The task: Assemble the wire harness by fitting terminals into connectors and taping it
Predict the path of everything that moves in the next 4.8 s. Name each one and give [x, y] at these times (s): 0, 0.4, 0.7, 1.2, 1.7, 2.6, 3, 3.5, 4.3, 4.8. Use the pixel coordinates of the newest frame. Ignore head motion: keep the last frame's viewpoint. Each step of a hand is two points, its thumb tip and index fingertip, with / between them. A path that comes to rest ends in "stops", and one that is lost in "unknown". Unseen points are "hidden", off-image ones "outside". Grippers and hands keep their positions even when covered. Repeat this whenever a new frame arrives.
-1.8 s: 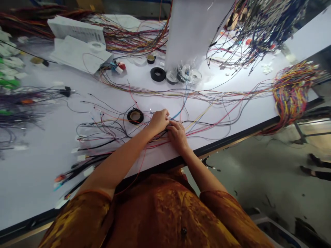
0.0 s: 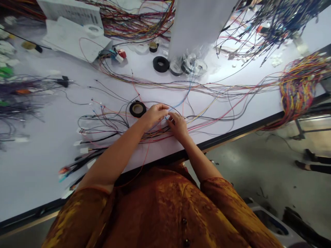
wire harness with black sleeves: [146, 136] [146, 138] [145, 137] [125, 148] [118, 154] [106, 164] [107, 163] [122, 152] [144, 138] [148, 133]
left hand: [167, 112]/[169, 110] [165, 131]/[168, 132] [113, 113]/[122, 122] [48, 186]/[60, 178] [97, 192]/[98, 190] [55, 211]/[58, 202] [63, 210]/[64, 204] [75, 206]/[75, 203] [129, 150]/[135, 147] [166, 119]/[168, 115]
right hand: [168, 120]/[165, 113] [168, 120]/[164, 114] [168, 120]/[164, 115] [146, 133]/[143, 124] [78, 188]/[81, 188] [73, 195]/[81, 197] [74, 196]/[83, 199] [80, 200]/[88, 202] [168, 125]/[166, 125] [170, 126]/[166, 124]

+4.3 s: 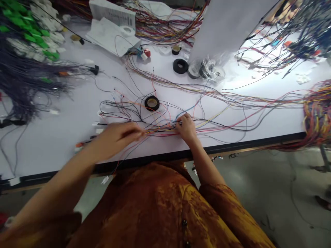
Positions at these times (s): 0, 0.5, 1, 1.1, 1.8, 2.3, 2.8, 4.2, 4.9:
wire harness with black sleeves: [154, 130] [157, 127] [157, 128] [155, 128] [150, 130] [149, 130] [146, 131] [127, 132] [127, 130]
left hand: [141, 135]/[145, 134] [177, 117]/[179, 114] [180, 113]/[180, 114] [182, 111]/[181, 112] [159, 95]/[164, 100] [151, 95]/[156, 102] [156, 95]/[159, 102] [126, 113]/[130, 116] [94, 111]/[94, 105]
right hand: [178, 123]/[175, 122] [179, 124]/[176, 122] [177, 123]/[174, 119] [177, 123]/[174, 119] [177, 122]/[173, 119] [170, 112]/[168, 112] [162, 114]/[162, 116] [96, 90]/[99, 93] [105, 110]/[110, 114]

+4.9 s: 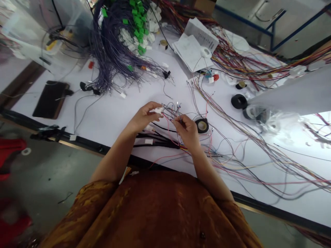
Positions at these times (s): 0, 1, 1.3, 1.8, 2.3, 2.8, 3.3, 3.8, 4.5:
left hand: [162, 115]/[162, 109] [159, 111]/[160, 110] [160, 111]/[160, 111] [164, 116]/[162, 115] stops
right hand: [175, 121]/[176, 125] [169, 119]/[170, 124] [168, 121]/[168, 126] [166, 121]/[167, 127] [178, 112]/[174, 111] [169, 125]/[170, 132] [168, 124]/[167, 125] [167, 123]/[167, 128] [169, 122]/[168, 124]

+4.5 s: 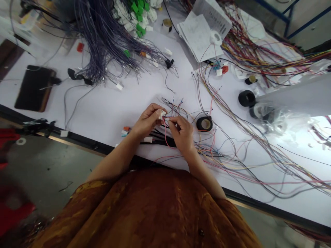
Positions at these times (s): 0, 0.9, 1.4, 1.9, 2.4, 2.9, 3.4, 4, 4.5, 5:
wire harness with black sleeves: [182, 145] [188, 148] [186, 147] [186, 147] [191, 148] [188, 145] [188, 144] [187, 144] [188, 146] [188, 147]
long wire bundle with red and blue connectors: [259, 136] [259, 136] [259, 136] [259, 136] [259, 136] [264, 139] [263, 135] [261, 130] [263, 138] [263, 138]
small black connector: hidden hidden hidden hidden hidden hidden [168, 77] [176, 71] [173, 107] [161, 106]
left hand: [162, 110]/[162, 110] [162, 113]/[160, 113] [159, 111]/[157, 112] [162, 110]/[162, 103] [156, 100]/[155, 106] [162, 101]/[160, 108] [162, 102]/[160, 110] [164, 104]/[160, 108] unknown
right hand: [172, 120]/[170, 123] [202, 127]/[205, 129] [165, 124]/[162, 126] [173, 130]/[165, 127] [188, 137]/[186, 126] [206, 64]/[202, 69] [200, 72]/[200, 68] [192, 82]/[187, 85] [181, 110]/[178, 110] [181, 117]/[178, 115]

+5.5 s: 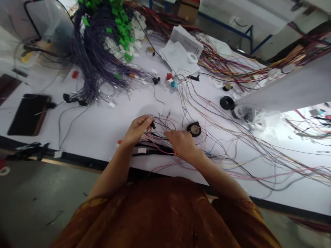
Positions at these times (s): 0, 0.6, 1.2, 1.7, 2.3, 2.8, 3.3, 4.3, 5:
small black connector: [153, 125] [154, 135] [154, 136] [154, 137] [154, 136] [154, 137] [154, 137] [154, 130] [151, 123]
left hand: [152, 118]/[153, 123] [154, 132]/[151, 134] [154, 133]/[149, 136] [154, 133]/[149, 136] [155, 133]/[149, 136] [155, 134]/[150, 137] [156, 136]/[150, 138] [154, 127]/[154, 129] [152, 119]/[152, 122]
right hand: [170, 139]/[166, 138] [174, 133]/[173, 134] [180, 129]/[178, 128] [179, 128]/[178, 127] [185, 124]/[186, 126] [191, 122]/[192, 125] unknown

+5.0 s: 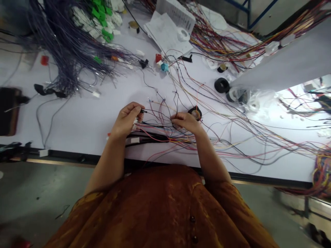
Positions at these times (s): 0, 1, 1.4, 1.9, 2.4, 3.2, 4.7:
small black connector: [142, 111] [150, 117] [155, 122] [162, 129] [163, 128] [154, 123] [142, 110]
left hand: [142, 106]/[143, 109] [149, 114]/[153, 114] [154, 118]/[160, 119] [161, 125]/[166, 127] [162, 126]/[168, 125] [153, 119]/[156, 122] [140, 103]/[142, 116]
right hand: [174, 121]/[173, 121] [175, 119]/[173, 117] [175, 120]/[174, 119] [181, 110]/[179, 121] [169, 127]/[164, 125] [180, 110]/[178, 105] [156, 114]/[159, 121]

